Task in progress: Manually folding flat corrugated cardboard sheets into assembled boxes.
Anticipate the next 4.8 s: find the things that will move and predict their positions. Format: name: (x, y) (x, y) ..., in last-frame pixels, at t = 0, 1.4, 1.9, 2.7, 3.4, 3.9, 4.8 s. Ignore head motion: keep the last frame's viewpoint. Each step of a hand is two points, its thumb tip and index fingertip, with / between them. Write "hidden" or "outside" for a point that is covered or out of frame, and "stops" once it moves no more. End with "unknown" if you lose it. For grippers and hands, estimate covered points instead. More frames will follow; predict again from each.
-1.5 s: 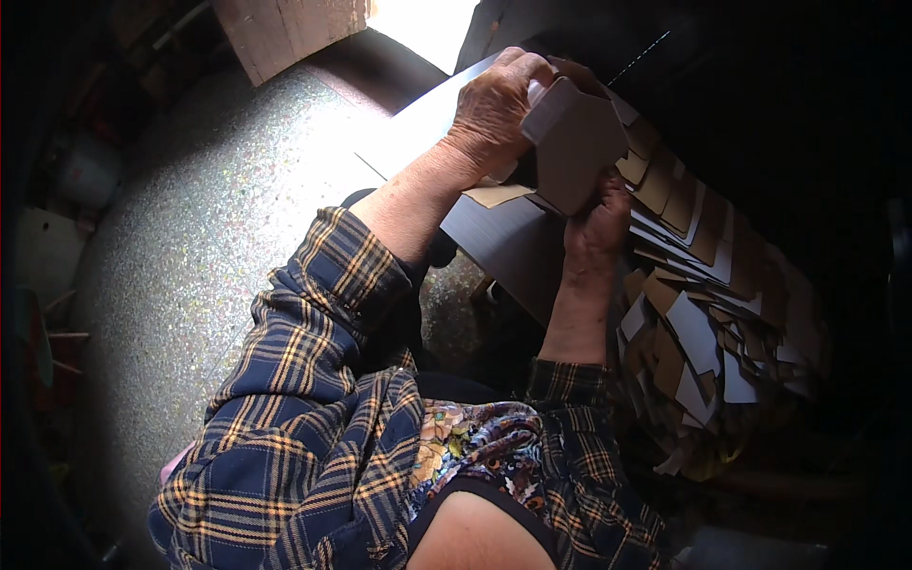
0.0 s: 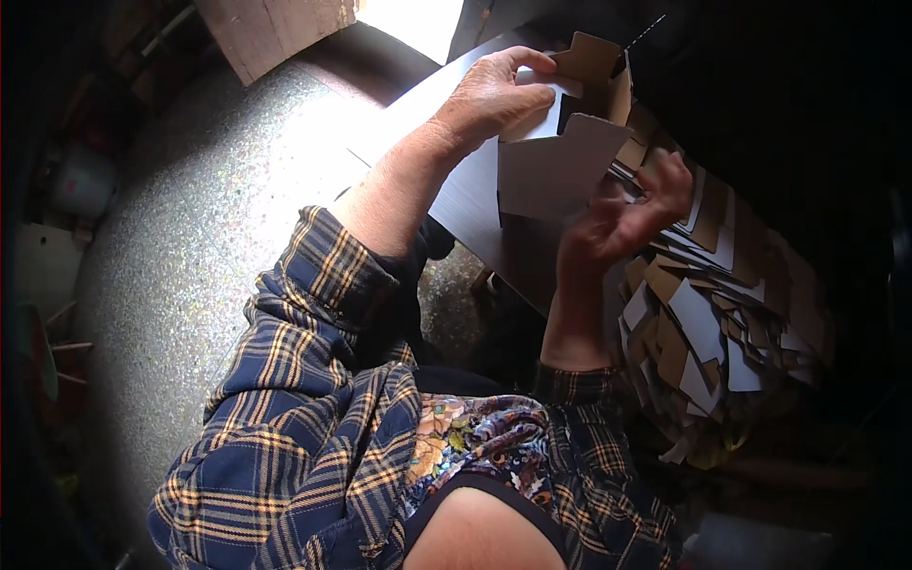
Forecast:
white cardboard box with brown interior: (561, 142) (571, 154) (572, 156) (567, 159) (545, 175) (540, 185) (542, 188)
left hand: (559, 96)/(551, 69) (554, 112)/(573, 87) (557, 110)/(584, 108) (560, 106)/(578, 87) (560, 121)/(566, 108) (553, 133)/(546, 123) (560, 132)/(550, 122)
right hand: (618, 179)/(660, 156) (603, 155)/(618, 122) (604, 156)/(667, 112) (593, 149)/(614, 127) (592, 153)/(592, 144) (571, 162)/(584, 140) (568, 165)/(568, 158)

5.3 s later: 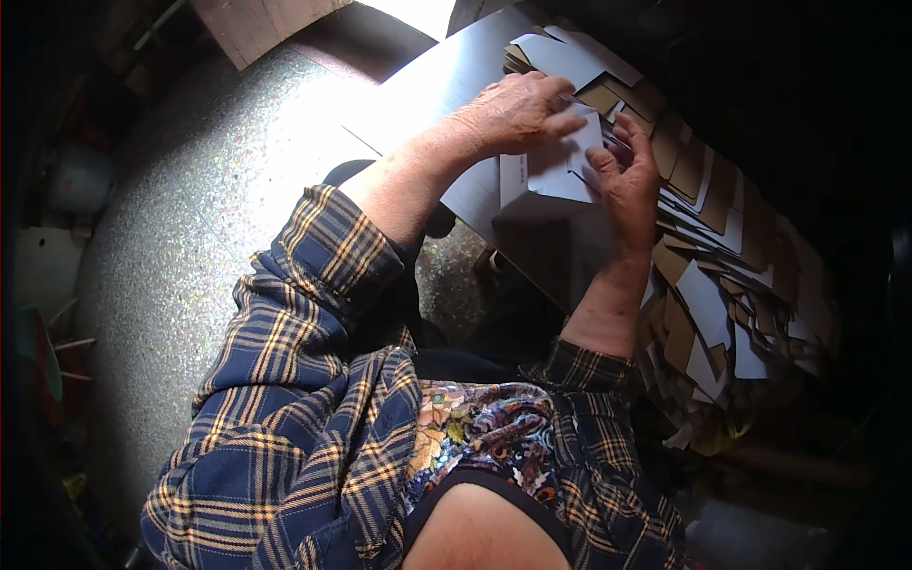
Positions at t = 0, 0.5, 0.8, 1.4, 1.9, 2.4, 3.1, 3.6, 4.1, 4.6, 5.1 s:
white cardboard box with brown interior: (550, 162) (549, 160) (558, 48) (541, 59) (518, 121) (560, 87) (531, 138) (517, 144) (537, 144) (562, 141) (571, 138)
left hand: (585, 130)/(570, 89) (562, 175)/(582, 105) (539, 19)/outside outside/(487, 2) (501, 74)/(504, 57) (532, 61)/(523, 35) (549, 56)/(540, 57) (551, 41)/(559, 47) (515, 80)/(529, 77) (543, 168)/(567, 75) (565, 152)/(571, 59)
right hand: (593, 148)/(615, 119) (593, 137)/(608, 117) (585, 129)/(618, 102) (649, 124)/(651, 119) (632, 111)/(630, 91) (598, 101)/(627, 75) (597, 104)/(600, 61) (586, 84)/(585, 71) (612, 87)/(610, 82) (651, 106)/(650, 97) (658, 111)/(657, 98)

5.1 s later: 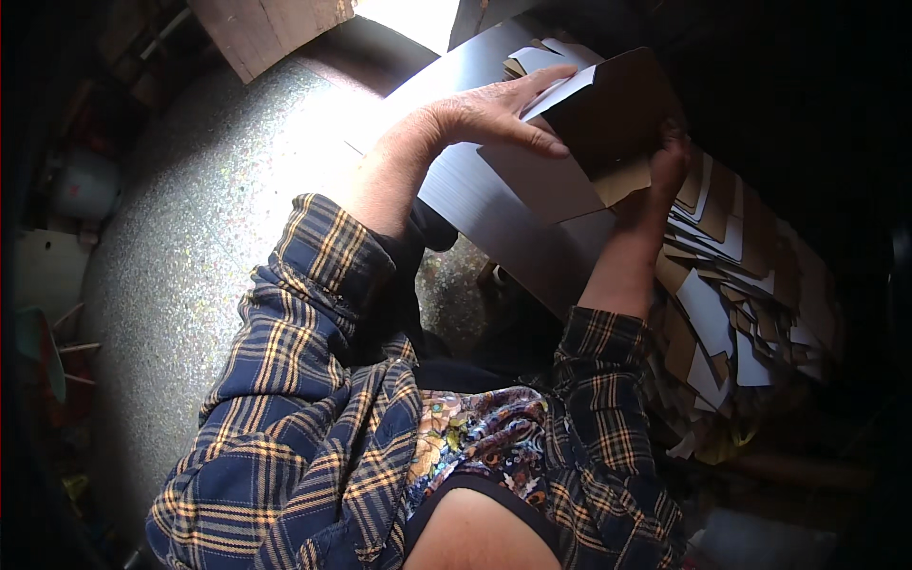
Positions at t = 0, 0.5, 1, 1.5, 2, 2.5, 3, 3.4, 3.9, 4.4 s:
white cardboard box with brown interior: (573, 151) (551, 100) (554, 84) (559, 97) (529, 100) (539, 119) (531, 139) (543, 92) hidden hidden
left hand: (565, 166)/(572, 71) (522, 37)/(539, 53) (515, 37)/(529, 56) (563, 106)/(533, 12) (537, 76)/(502, 34) (545, 69)/(492, 24) (512, 48)/(498, 69) (477, 21)/(471, 44) (589, 218)/(612, 197) (521, 122)/(518, 100)
right hand: (660, 121)/(659, 109) (649, 110)/(616, 68) (589, 89)/(609, 73) (609, 111)/(591, 97) (584, 127)/(581, 98) (571, 152)/(570, 105) (597, 143)/(563, 134) (568, 136)/(551, 130) (570, 144)/(562, 133) (586, 105)/(595, 93)

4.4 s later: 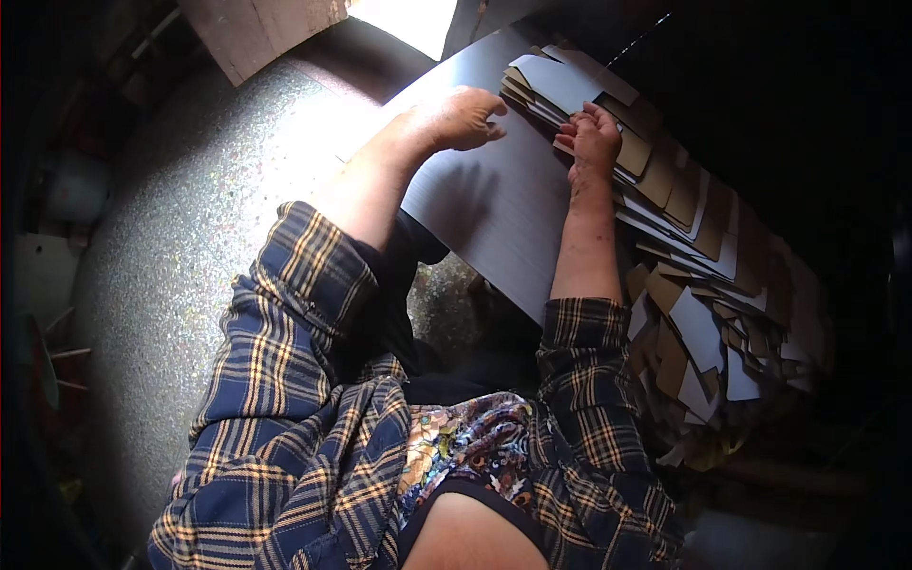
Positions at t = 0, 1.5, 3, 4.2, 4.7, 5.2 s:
white cardboard box with brown interior: (560, 85) (567, 79) (555, 133) (603, 123) (589, 120) (551, 119)
left hand: (508, 134)/(506, 111) (531, 46)/(529, 46) (515, 92)/(522, 89) (514, 26)/(508, 21) (573, 68)/(534, 7) (529, 63)/(558, 24)
right hand: (574, 115)/(583, 103) (567, 112)/(569, 101) (610, 110)/(604, 111) (687, 123)/(706, 75) (644, 125)/(668, 65) (616, 115)/(644, 70)

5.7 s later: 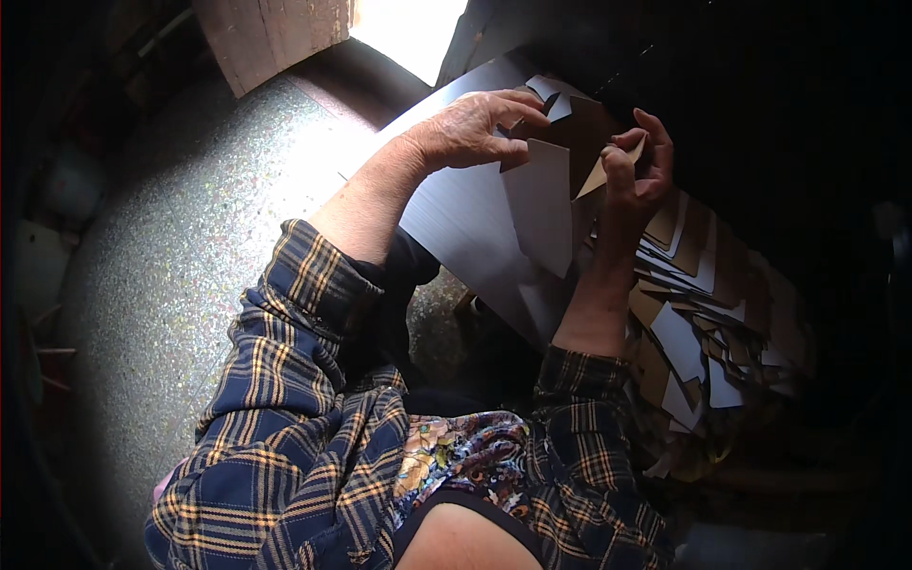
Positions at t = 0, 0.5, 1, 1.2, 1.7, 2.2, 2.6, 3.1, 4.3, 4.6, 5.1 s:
white cardboard box with brown interior: (559, 185) (548, 186) (542, 204) (544, 209) (541, 214) (544, 214) (544, 218) (538, 220) (544, 233) stops
left hand: (510, 150)/(551, 117) (541, 150)/(550, 117) (558, 182)/(569, 155) (563, 175)/(567, 161) (576, 184)/(553, 193) (570, 202)/(574, 161) (577, 209)/(584, 154) (572, 209)/(573, 172) (543, 259)/(574, 169) unknown
right hand: (606, 151)/(632, 113) (621, 155)/(654, 128) (622, 190)/(651, 162) (625, 193)/(651, 168) (625, 196)/(651, 171) (628, 192)/(650, 152) (613, 191)/(620, 148) (604, 198)/(607, 153) (580, 208)/(576, 161) (572, 203)/(569, 163) (567, 202)/(573, 164)

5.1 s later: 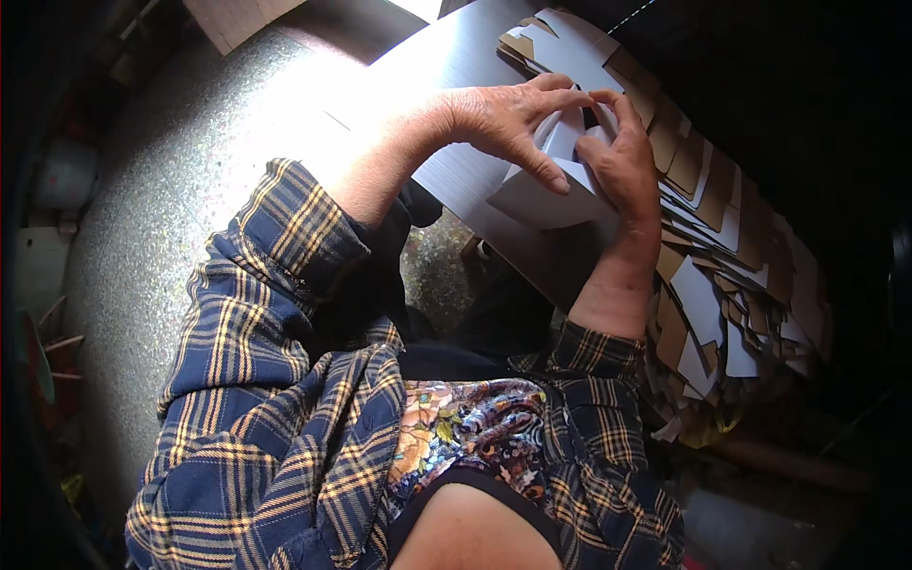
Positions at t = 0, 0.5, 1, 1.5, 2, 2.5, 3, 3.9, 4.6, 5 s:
white cardboard box with brown interior: (559, 171) (561, 170) (562, 172) (589, 145) (538, 135) (550, 108) (565, 114) (532, 119) (518, 106) (548, 112)
left hand: (561, 206)/(593, 102) (558, 203)/(589, 100) (566, 201)/(600, 105) (608, 90)/(597, 85) (552, 68)/(544, 59) (577, 59)/(578, 23) (604, 122)/(604, 56) (539, 79)/(548, 69) (530, 36)/(518, 43) (560, 101)/(559, 23)
right hand: (586, 139)/(593, 99) (603, 148)/(593, 98) (597, 140)/(596, 98) (654, 130)/(659, 104) (630, 129)/(637, 111) (566, 128)/(598, 88) (554, 113)/(553, 107) (575, 125)/(595, 85) (567, 116)/(577, 79) (586, 119)/(625, 98)

